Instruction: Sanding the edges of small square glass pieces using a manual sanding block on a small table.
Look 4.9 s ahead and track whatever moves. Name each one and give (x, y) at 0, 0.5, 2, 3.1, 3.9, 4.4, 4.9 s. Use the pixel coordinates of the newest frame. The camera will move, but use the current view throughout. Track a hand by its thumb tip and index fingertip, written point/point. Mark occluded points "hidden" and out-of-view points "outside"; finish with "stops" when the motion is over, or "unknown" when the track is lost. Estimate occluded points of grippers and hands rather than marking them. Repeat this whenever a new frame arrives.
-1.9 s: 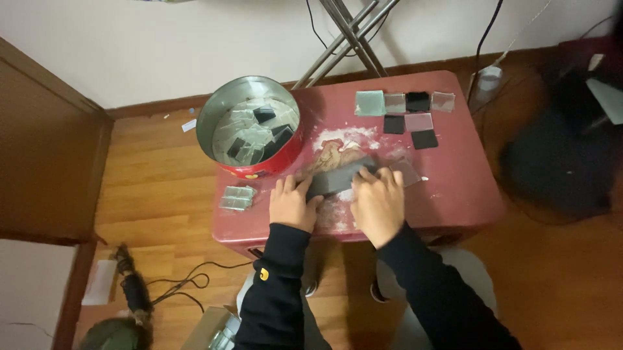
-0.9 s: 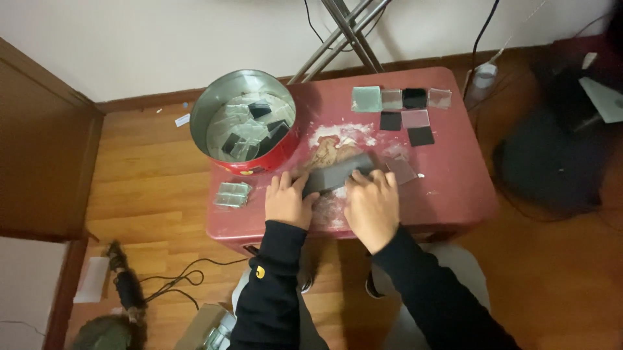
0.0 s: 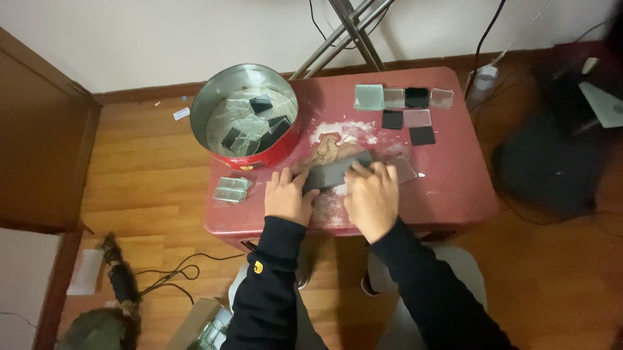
right hand: (350, 190)/(347, 177) (349, 191)/(344, 186) (351, 183)/(345, 170) (347, 176)/(344, 170) (349, 183)/(344, 173) (347, 184)/(343, 178) (345, 193)/(340, 183)

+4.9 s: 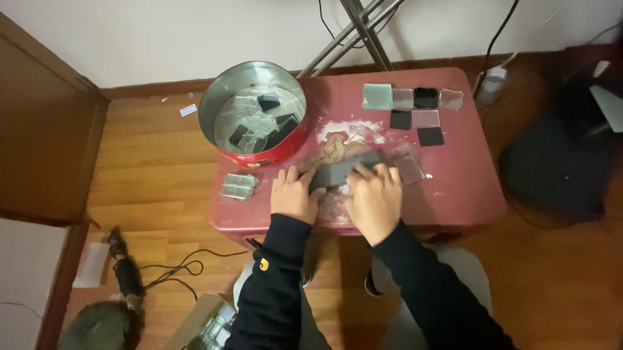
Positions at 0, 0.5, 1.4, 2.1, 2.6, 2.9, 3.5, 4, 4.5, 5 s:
small clear glass square: (357, 172) (357, 175) (363, 167) (385, 153) (378, 151) (381, 158) (369, 161) (377, 166) stops
right hand: (352, 190)/(348, 180) (353, 192)/(348, 182) (355, 178)/(355, 175) (379, 161)/(378, 152) (380, 161)/(383, 145) (373, 164)/(370, 158) (367, 174)/(361, 159) (374, 173)/(372, 164) (370, 179)/(368, 168) (368, 173)/(366, 166)

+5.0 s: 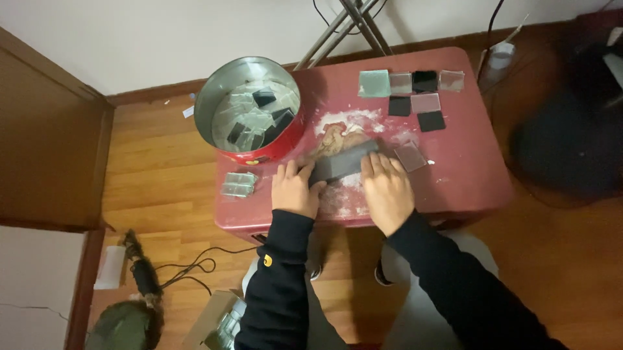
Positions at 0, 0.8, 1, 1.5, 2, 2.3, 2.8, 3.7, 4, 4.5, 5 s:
small clear glass square: (372, 158) (370, 156) (371, 152) (373, 150) (369, 154) (382, 146) (377, 152) (342, 163) (357, 155) (332, 166) (338, 162)
right hand: (366, 166)/(364, 159) (365, 162)/(363, 157) (367, 156)/(365, 150) (370, 153)/(366, 146) (367, 163)/(359, 152) (384, 147)/(383, 139) (373, 150)/(378, 139) (338, 165)/(338, 166) (354, 156)/(355, 158) (333, 171)/(332, 173) (343, 166)/(344, 171)

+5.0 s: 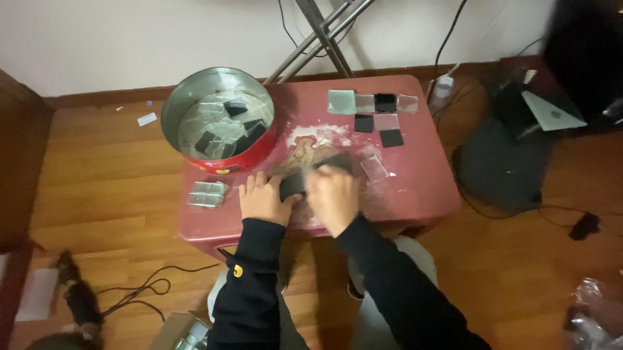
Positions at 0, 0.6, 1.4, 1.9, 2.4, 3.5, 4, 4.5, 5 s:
small clear glass square: (309, 176) (328, 173) (312, 171) (323, 171) (331, 169) (336, 165) (327, 169) (331, 171) (336, 167)
right hand: (313, 180)/(314, 184) (324, 178)/(325, 178) (302, 172)/(311, 174) (317, 171)/(321, 174) (325, 170)/(330, 173) (333, 164)/(336, 170) (325, 170)/(330, 176) (325, 170)/(328, 176) (321, 170)/(327, 168)

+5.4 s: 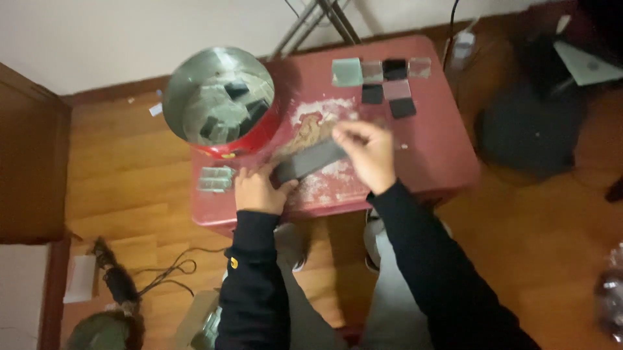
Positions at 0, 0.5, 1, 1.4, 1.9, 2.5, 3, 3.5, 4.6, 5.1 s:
small clear glass square: (346, 133) (355, 127) (359, 130) (367, 124) (365, 128) (352, 132) (340, 139) (332, 141) (345, 146) (348, 145)
right hand: (331, 134)/(332, 128) (345, 126)/(351, 116) (353, 134)/(362, 140) (356, 131)/(368, 116) (358, 132)/(361, 122) (342, 136)/(351, 122) (334, 142)/(341, 129) (326, 148)/(334, 132) (339, 151)/(350, 166) (337, 147)/(347, 164)

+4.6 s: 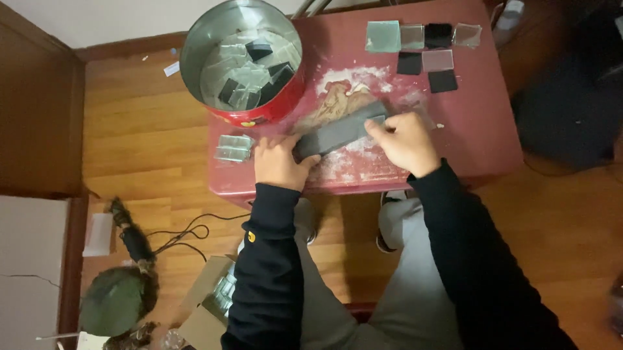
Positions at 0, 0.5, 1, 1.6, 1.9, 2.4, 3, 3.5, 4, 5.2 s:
small clear glass square: (377, 122) (379, 120) (380, 107) (373, 118) (379, 111) (378, 110) (377, 117) (386, 112) (383, 113) (369, 118)
right hand: (370, 126)/(380, 144) (366, 122)/(375, 141) (369, 114)/(375, 134) (360, 124)/(372, 142) (371, 113)/(380, 134) (369, 112)/(377, 134) (367, 117)/(377, 138) (381, 109)/(390, 130) (376, 112)/(381, 103) (365, 133)/(360, 118)

